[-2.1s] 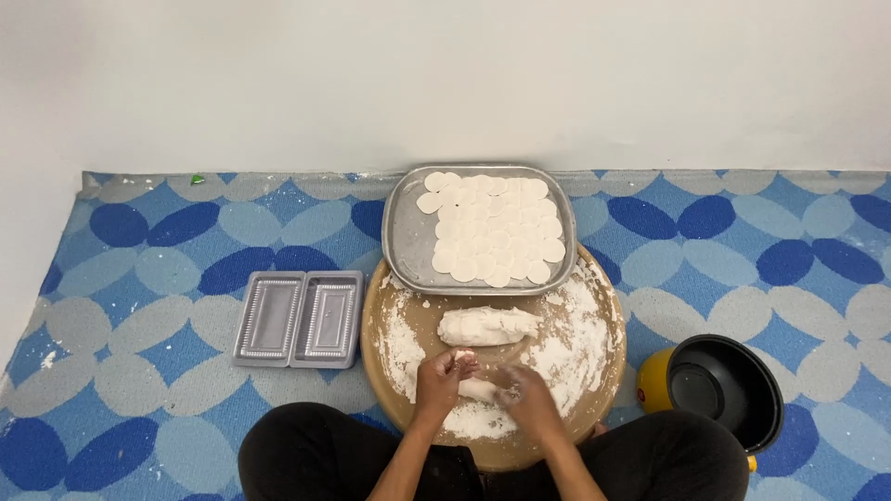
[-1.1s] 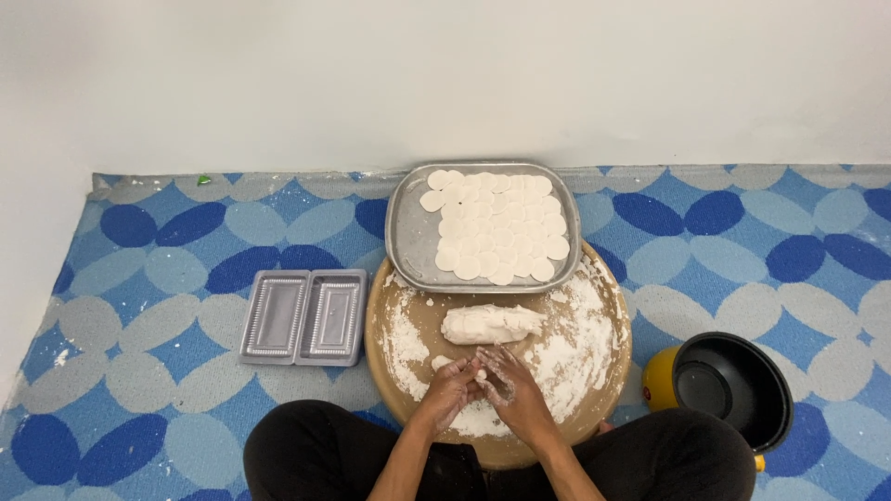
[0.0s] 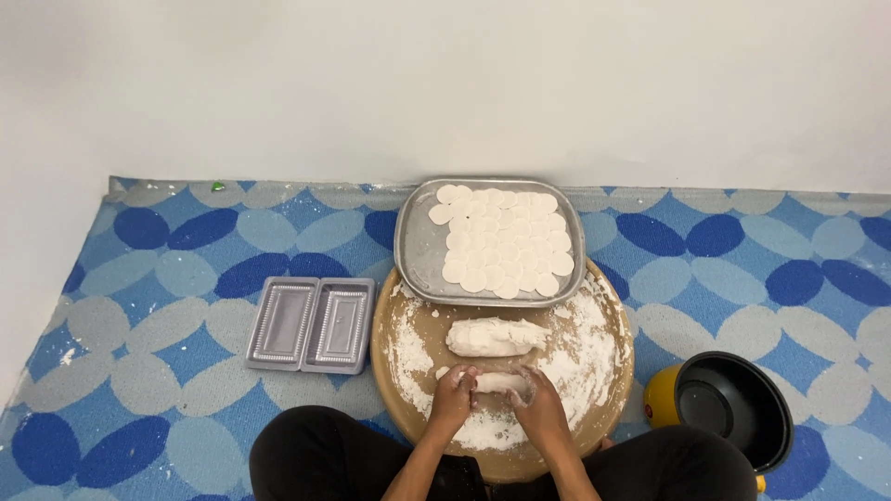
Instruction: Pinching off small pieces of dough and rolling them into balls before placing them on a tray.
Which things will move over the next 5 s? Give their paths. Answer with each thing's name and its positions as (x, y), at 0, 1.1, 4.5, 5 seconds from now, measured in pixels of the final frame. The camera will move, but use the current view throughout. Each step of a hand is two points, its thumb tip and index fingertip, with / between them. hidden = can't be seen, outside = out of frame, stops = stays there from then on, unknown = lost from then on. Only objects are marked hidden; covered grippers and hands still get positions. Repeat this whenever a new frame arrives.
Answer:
left hand: (475, 371)/(484, 373) (452, 349)/(462, 348) unknown
right hand: (506, 396)/(518, 372) (515, 400)/(529, 376) (456, 230)/(466, 210) (488, 242)/(495, 224)

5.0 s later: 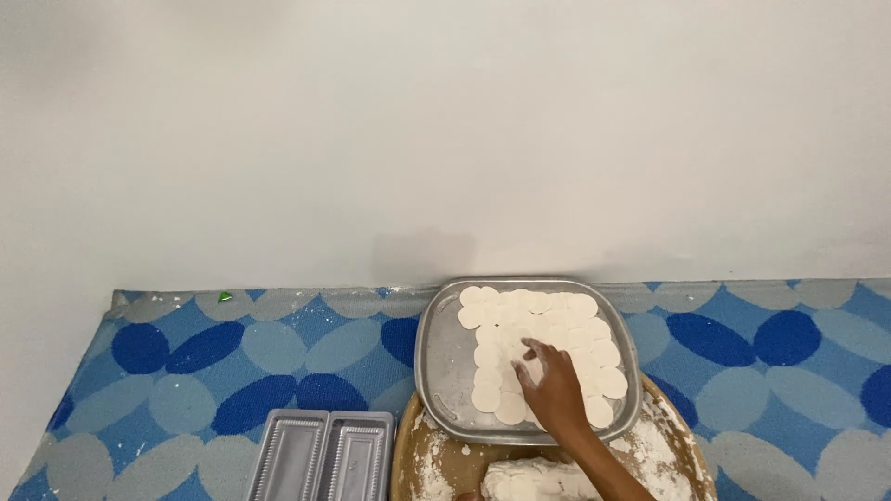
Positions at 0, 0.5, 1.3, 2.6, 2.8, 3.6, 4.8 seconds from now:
right hand: (515, 369)/(522, 344) outside outside outside outside outside outside

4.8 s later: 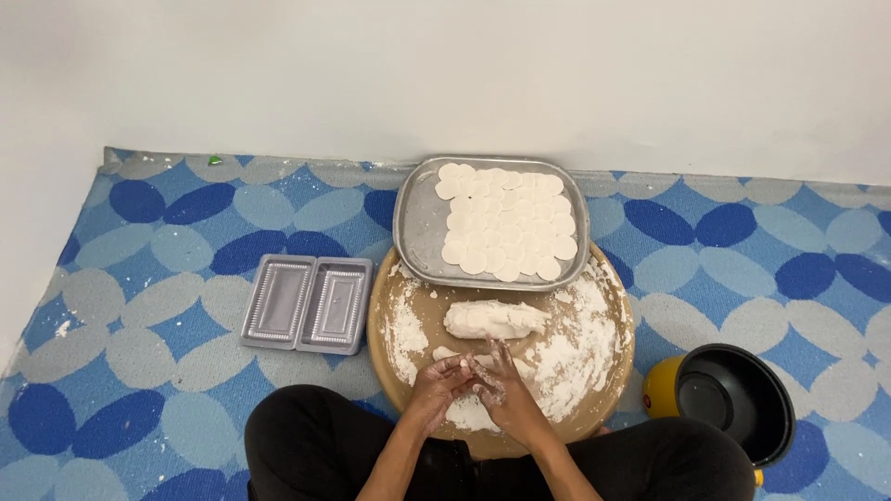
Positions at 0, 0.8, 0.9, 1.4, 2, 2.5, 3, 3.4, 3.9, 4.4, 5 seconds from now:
small dough ball: (465, 363) (494, 369) (498, 376) (497, 370) (479, 386) (478, 387) (477, 387) (487, 377) (482, 373) stops
left hand: (468, 374)/(468, 361) (486, 379)/(489, 360) (490, 378)/(492, 360) (490, 367)/(500, 350) (462, 361)/(485, 370) (465, 366)/(476, 350) (447, 360)/(476, 347) (466, 374)/(481, 351) (474, 379)/(474, 367) (470, 374)/(481, 373) (472, 382)/(476, 379)
right hand: (479, 393)/(481, 341) (506, 370)/(488, 361) (516, 370)/(491, 357) (577, 409)/(549, 376) (572, 387)/(543, 368) (521, 373)/(520, 352) (484, 410)/(478, 365) (493, 381)/(484, 365) (497, 391)/(489, 361) (485, 403)/(480, 368) (487, 397)/(478, 366)

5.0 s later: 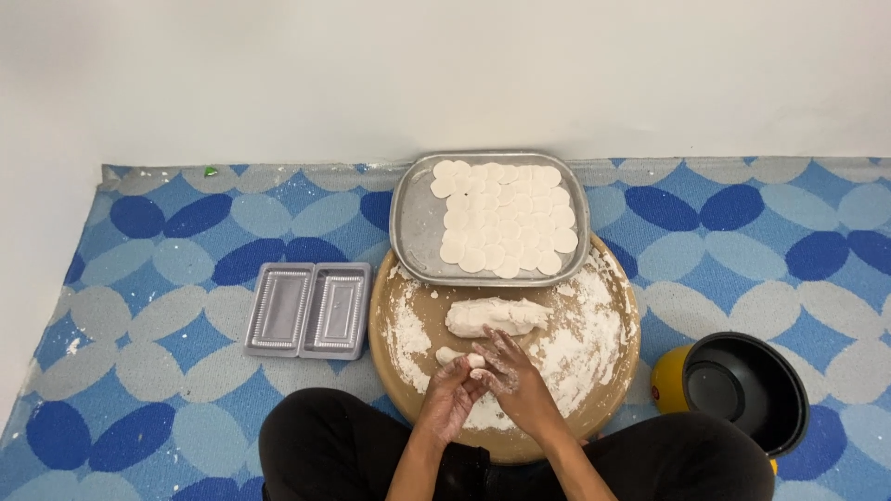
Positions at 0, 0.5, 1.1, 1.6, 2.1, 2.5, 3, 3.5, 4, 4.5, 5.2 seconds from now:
left hand: (467, 364)/(471, 361) (470, 360)/(477, 356) (468, 358)/(473, 347) (464, 355)/(479, 360) (475, 363)/(479, 358) (464, 354)/(480, 357) (472, 358)/(478, 340) (469, 356)/(471, 337) (471, 362)/(479, 353) (471, 358)/(482, 359) (462, 355)/(470, 353)

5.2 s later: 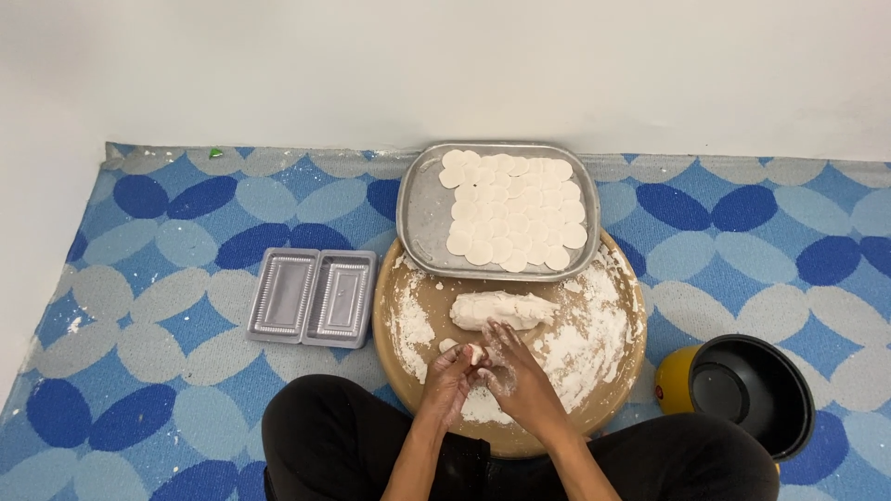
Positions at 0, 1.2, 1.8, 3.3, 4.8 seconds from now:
small dough ball: (476, 354) (481, 357) (476, 358) (455, 368) (485, 356)
left hand: (470, 351)/(478, 349) (480, 355)/(484, 338) (472, 351)/(479, 343) (449, 341)/(460, 357) (481, 355)/(485, 355)
right hand: (484, 379)/(484, 334) (516, 343)/(500, 324) (520, 340)/(504, 331) (512, 345)/(499, 335) (491, 373)/(484, 337)

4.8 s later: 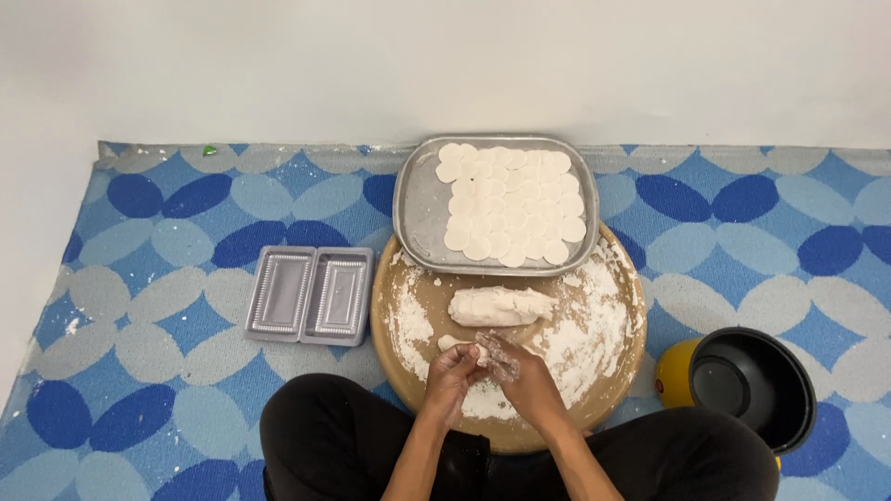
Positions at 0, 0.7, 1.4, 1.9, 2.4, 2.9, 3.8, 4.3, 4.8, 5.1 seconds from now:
left hand: (478, 354)/(482, 353) (474, 357)/(478, 345) (476, 363)/(486, 348) (477, 359)/(478, 349) (475, 352)/(488, 344) (471, 351)/(471, 335) (486, 361)/(488, 348) (472, 353)/(481, 353) (467, 352)/(468, 337) (476, 355)/(478, 349)
right hand: (488, 372)/(481, 336) (487, 382)/(474, 332) (488, 364)/(475, 342) (472, 394)/(475, 329) (490, 358)/(479, 338) (479, 379)/(478, 328) (497, 355)/(494, 328) (496, 359)/(491, 330) (482, 375)/(479, 326) (480, 377)/(474, 340)

